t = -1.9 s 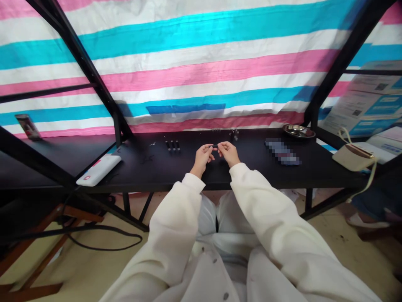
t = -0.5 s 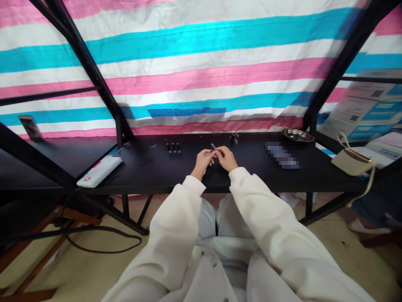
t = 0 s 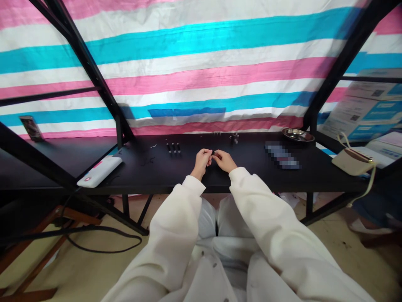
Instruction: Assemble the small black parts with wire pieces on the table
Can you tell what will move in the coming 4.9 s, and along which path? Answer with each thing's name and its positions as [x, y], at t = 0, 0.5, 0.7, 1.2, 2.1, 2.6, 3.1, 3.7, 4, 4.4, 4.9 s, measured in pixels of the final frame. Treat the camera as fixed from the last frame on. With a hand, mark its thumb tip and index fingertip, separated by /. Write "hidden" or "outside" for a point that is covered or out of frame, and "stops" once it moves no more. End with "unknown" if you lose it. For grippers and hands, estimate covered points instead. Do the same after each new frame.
small black cylindrical part: [215, 154] [225, 146] [235, 140] stops
small black cylindrical part: [178, 148] [178, 148] [178, 148] [178, 148] [178, 148] [178, 148] [178, 148] [184, 148] [187, 149] [215, 151] [215, 153]
left hand: [213, 150]/[210, 154] [208, 150]/[204, 152] [208, 151]/[205, 152] [209, 151]/[207, 153] [210, 152]/[207, 153] [208, 152]/[206, 153] [202, 154]/[199, 148] [179, 150]/[177, 142] [187, 147]/[188, 146] [214, 149]/[212, 148] [215, 152]/[212, 151]
right hand: [213, 157]/[214, 158] [223, 149]/[224, 151] [234, 144]/[234, 146] [232, 144]/[233, 144] [235, 146]/[238, 145] [234, 150]/[239, 146] [228, 148]/[227, 147] [226, 149]/[224, 149] [224, 148]/[224, 148] [221, 149]/[221, 148] [220, 151]/[221, 151]

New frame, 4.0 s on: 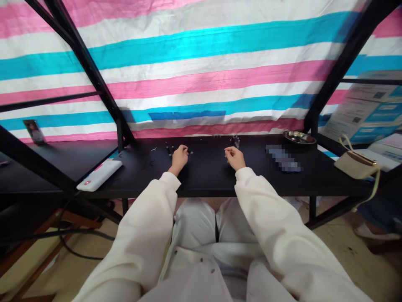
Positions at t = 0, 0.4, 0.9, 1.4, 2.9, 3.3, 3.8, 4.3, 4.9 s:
small black cylindrical part: [187, 152] [215, 154] [215, 156] [211, 159] [220, 154] [216, 156] [221, 154] [236, 145] [235, 145]
left hand: [187, 150]/[188, 149] [214, 152]/[212, 151] [215, 155]/[212, 154] [213, 154]/[212, 158] unknown
right hand: [224, 151]/[224, 151] [221, 152]/[221, 151] [220, 154]/[221, 154] [220, 154]/[221, 155] [221, 156]/[222, 156] [216, 159]/[217, 158] [218, 157]/[221, 157] [234, 148]/[234, 148] [232, 148]/[233, 147]

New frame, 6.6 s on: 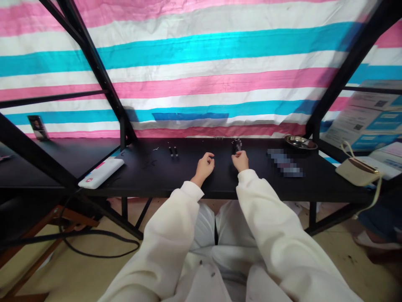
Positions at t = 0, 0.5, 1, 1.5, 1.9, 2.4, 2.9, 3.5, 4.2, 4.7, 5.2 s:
small black cylindrical part: [176, 151] [177, 152] [178, 152] [216, 157] [216, 159] [218, 159] [228, 151] [237, 148] [239, 149] stops
left hand: [212, 161]/[213, 157] [181, 155]/[172, 143] [181, 152]/[181, 151] [213, 154]/[213, 155] [211, 155]/[210, 156] [217, 157]/[215, 160] [215, 157]/[212, 157] [215, 158]/[212, 157] [215, 158]/[213, 158] [215, 159]/[213, 158] [213, 157]/[210, 156]
right hand: [234, 155]/[236, 153] [226, 155]/[226, 155] [223, 156]/[224, 155] [220, 157]/[221, 156] [219, 161]/[220, 161] [217, 163]/[217, 162] [224, 155]/[226, 157] [234, 152]/[235, 153] [236, 153]/[236, 154] [238, 155]/[239, 155] [239, 156]/[239, 157]

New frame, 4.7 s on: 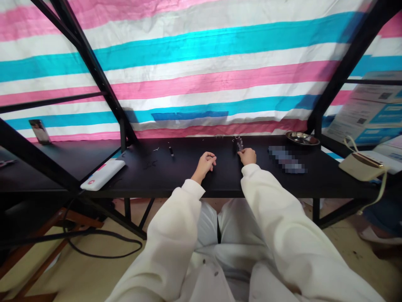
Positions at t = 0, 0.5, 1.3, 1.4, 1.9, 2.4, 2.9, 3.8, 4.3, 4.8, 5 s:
small black cylindrical part: [171, 150] [171, 150] [171, 150] [170, 149] [190, 150] [217, 154] [219, 154] [219, 154] [220, 154] [221, 154] [218, 156]
left hand: [216, 157]/[214, 157] [213, 156]/[211, 155] [176, 150]/[166, 144] [175, 150]/[167, 144] [190, 149]/[190, 149] [217, 154]/[215, 154] [217, 154]/[215, 154] [215, 153]/[213, 153] [213, 153]/[211, 153] [208, 153]/[207, 154] [215, 155]/[214, 155]
right hand: [239, 153]/[240, 153] [240, 154]/[240, 155] [229, 156]/[229, 160] [228, 156]/[229, 160] [227, 155]/[228, 158] [223, 152]/[224, 153] [224, 153]/[224, 153] [225, 151]/[225, 152] [223, 155]/[224, 154] [224, 156]/[223, 156] [221, 158]/[220, 157]

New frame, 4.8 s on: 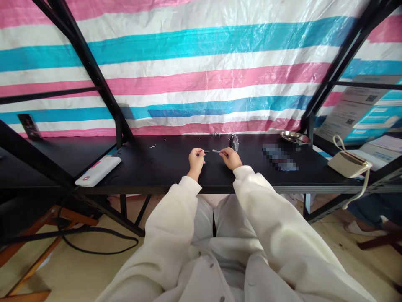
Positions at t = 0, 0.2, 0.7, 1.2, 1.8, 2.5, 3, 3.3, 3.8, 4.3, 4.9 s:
small black cylindrical part: [217, 151] [214, 153] [220, 153] [235, 150] [237, 152] [237, 152] hidden hidden hidden hidden hidden
small black cylindrical part: hidden hidden hidden hidden hidden hidden hidden [227, 151] [213, 150] [215, 150] [218, 150]
left hand: [204, 151]/[204, 151] [211, 153]/[210, 153] [213, 153]/[212, 154] [211, 153]/[210, 154] [211, 153]/[210, 154] [221, 161]/[224, 159] [229, 155]/[232, 146] [226, 153]/[226, 152] [213, 150]/[213, 150] [215, 150]/[215, 149] [217, 152]/[219, 148]
right hand: [220, 154]/[219, 153] [217, 155]/[216, 154] [219, 156]/[221, 157] [231, 152]/[231, 153] [234, 154]/[237, 154] [234, 155]/[237, 154] [234, 155]/[237, 154] [234, 155]/[237, 154] [228, 156]/[228, 156] stops

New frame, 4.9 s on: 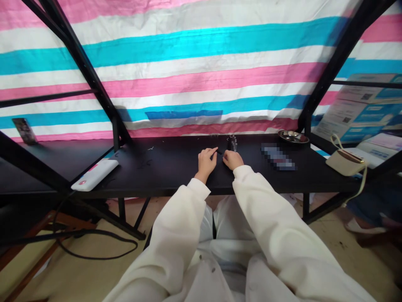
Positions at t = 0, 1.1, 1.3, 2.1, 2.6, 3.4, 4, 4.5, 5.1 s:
small black cylindrical part: [217, 151] [216, 155] [216, 154] [163, 151] [167, 152] [174, 149] [177, 150] stops
left hand: [216, 153]/[218, 149] [218, 154]/[217, 155] [219, 155]/[217, 155] [166, 155]/[163, 154] [169, 156]/[166, 157] [177, 154]/[174, 154] [181, 154]/[177, 154] [212, 162]/[212, 157] [226, 151]/[227, 149]
right hand: [224, 158]/[224, 158] [218, 157]/[221, 160] [218, 157]/[220, 160] [218, 157]/[218, 159] [219, 157]/[219, 159] [229, 157]/[229, 158] [232, 156]/[235, 155] [233, 153]/[235, 152] [234, 153]/[235, 154]

